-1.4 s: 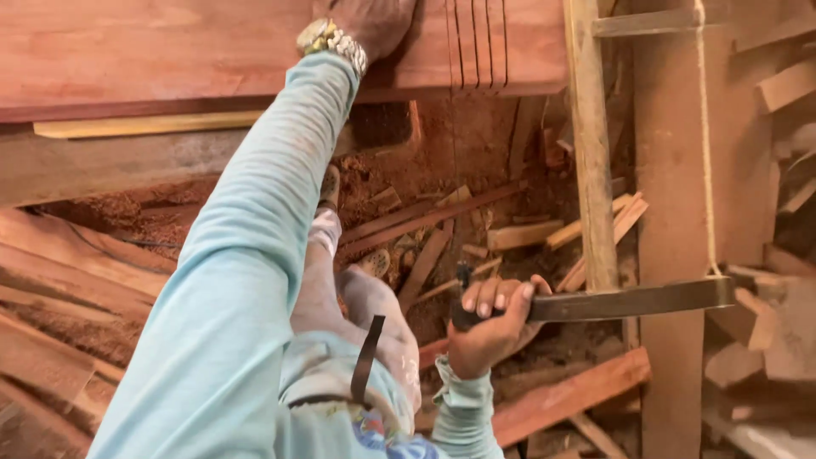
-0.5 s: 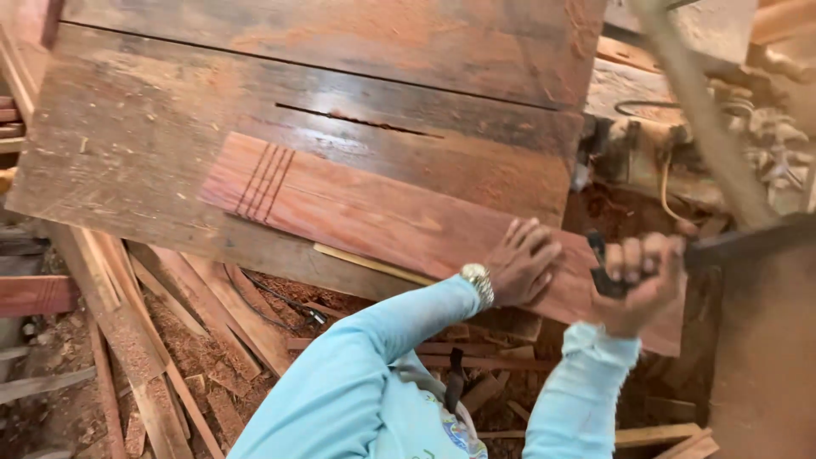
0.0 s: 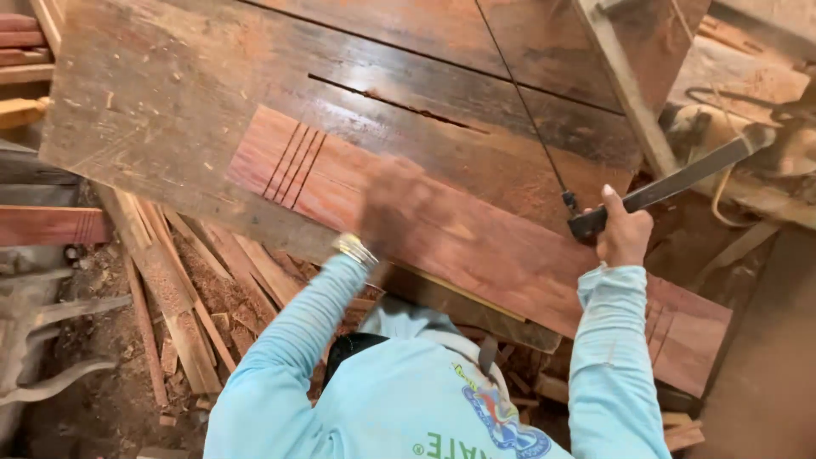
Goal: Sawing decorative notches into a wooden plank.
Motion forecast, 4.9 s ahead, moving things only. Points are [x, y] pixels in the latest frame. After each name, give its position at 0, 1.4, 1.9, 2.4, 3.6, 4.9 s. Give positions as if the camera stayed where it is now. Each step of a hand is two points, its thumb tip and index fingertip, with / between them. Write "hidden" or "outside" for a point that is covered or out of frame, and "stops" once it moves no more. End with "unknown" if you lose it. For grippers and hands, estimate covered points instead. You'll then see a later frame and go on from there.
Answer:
wooden frame bow saw: [634, 102] [648, 179] stops
reddish notched wooden plank: [465, 245] [479, 244] [466, 249] [484, 258] [487, 253] [480, 253]
right hand: [609, 188]/[609, 204] [810, 380]/[763, 348] [793, 400]/[765, 356] [681, 357]/[710, 371] [651, 363]/[659, 355] [791, 417]/[758, 389]

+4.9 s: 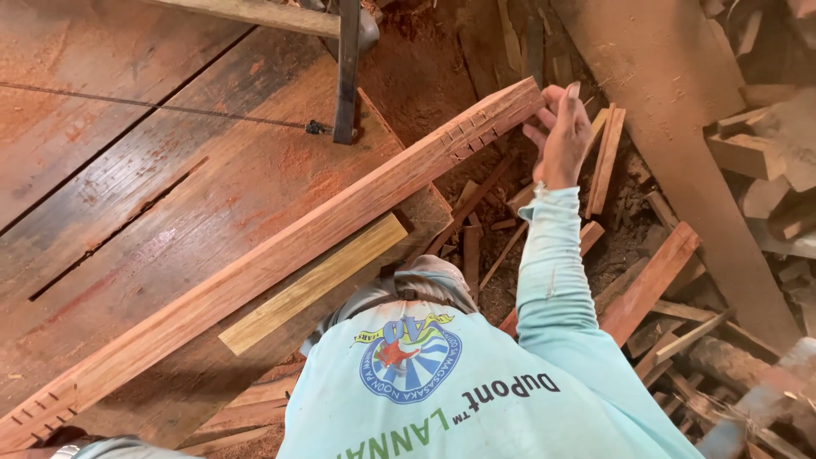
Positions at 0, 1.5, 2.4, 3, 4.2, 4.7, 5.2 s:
reddish notched wooden plank: [281, 255] [342, 325] [350, 425] [379, 230] [356, 222] [343, 238] [339, 243]
left hand: [203, 238]/[213, 215] [270, 399]/[257, 398] [403, 312]/[366, 276] [429, 156]/[419, 156] [289, 228]/[267, 219] [279, 235]/[268, 239] [274, 247]/[258, 244]
right hand: [577, 90]/[555, 89] [581, 206]/[571, 177] [428, 415]/[403, 372] [351, 289]/[335, 283] [517, 164]/[513, 179] [537, 96]/[533, 92] [520, 99]/[533, 83]

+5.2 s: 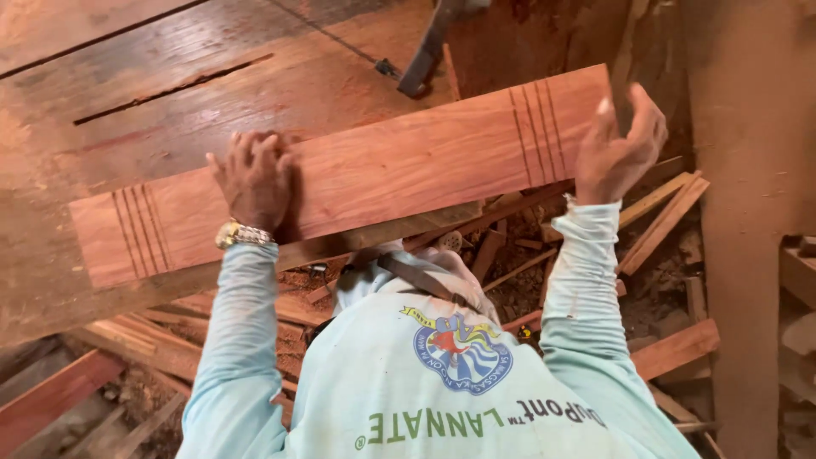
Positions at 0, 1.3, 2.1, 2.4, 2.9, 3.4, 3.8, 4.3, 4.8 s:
wooden frame bow saw: [432, 38] outside [709, 257] [696, 246] [691, 240] [692, 242] [686, 244] [683, 259] [679, 260]
reddish notched wooden plank: [351, 176] [344, 205] [340, 195] [337, 196] [331, 193] [330, 193] [329, 191] stops
left hand: [288, 156]/[275, 147] [469, 184]/[450, 152] [493, 98]/[483, 96] [495, 97]/[480, 92] [499, 95]/[467, 83] [502, 93]/[462, 76] [500, 95]/[465, 73] [496, 92]/[473, 62] [496, 89]/[471, 74]
right hand: [596, 99]/[618, 87] [726, 353]/[721, 344] [672, 356]/[642, 357] [661, 338]/[634, 343] [663, 335]/[636, 343] [663, 336]/[636, 344] [660, 339]/[635, 346] [659, 362]/[634, 369] [659, 382]/[637, 388]

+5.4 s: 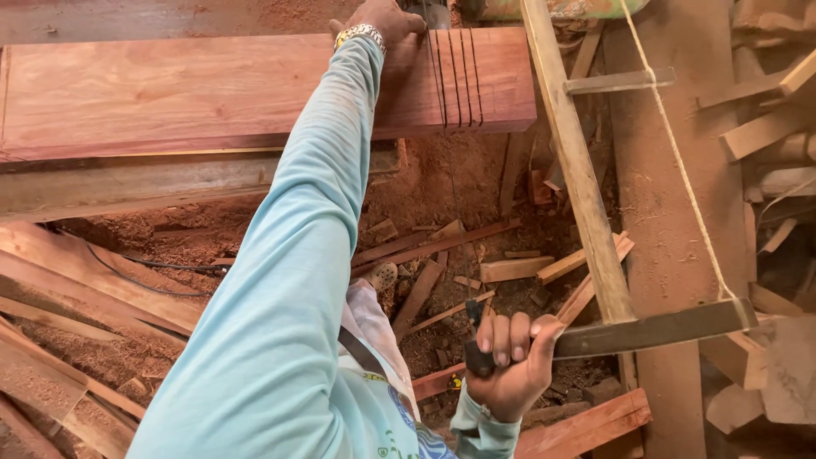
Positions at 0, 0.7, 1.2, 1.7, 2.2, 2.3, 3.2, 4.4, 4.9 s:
wooden frame bow saw: [581, 179] [575, 172] [574, 168] [567, 134] [569, 157] [557, 132] [583, 198] [565, 154] [561, 170]
left hand: [421, 27]/[404, 19] [421, 23]/[402, 12] [422, 25]/[404, 14] [422, 28]/[402, 14] [421, 28]/[404, 24] [421, 27]/[403, 25] [408, 81]/[411, 46] [408, 84]/[415, 52] [408, 86]/[415, 54]
right hand: [561, 325]/[536, 335] [556, 315]/[533, 329] [553, 312]/[530, 328] [546, 246]/[521, 264] [539, 282]/[519, 302] [529, 240]/[510, 258] [533, 325]/[534, 323] [521, 252]/[514, 255] [519, 275]/[515, 278]

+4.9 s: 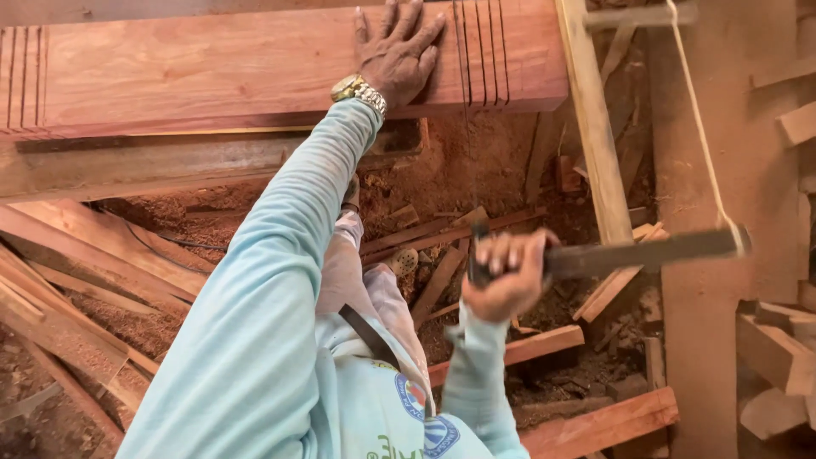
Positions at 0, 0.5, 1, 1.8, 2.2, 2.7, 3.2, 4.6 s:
wooden frame bow saw: [595, 134] [610, 174] [613, 178] [598, 165] [605, 169] [604, 137] [594, 122] [600, 168]
left hand: [434, 50]/[443, 17] [438, 50]/[444, 15] [440, 52]/[448, 18] [435, 53]/[446, 19] [434, 52]/[446, 20] [432, 51]/[446, 18] [432, 49]/[445, 17] [434, 56]/[453, 30]
right hand: [544, 246]/[540, 249] [556, 308]/[554, 305] [553, 313]/[552, 315] [546, 289]/[542, 290] [553, 302]/[547, 304] [549, 240]/[540, 244] [544, 219]/[535, 222] [545, 288]/[541, 290]

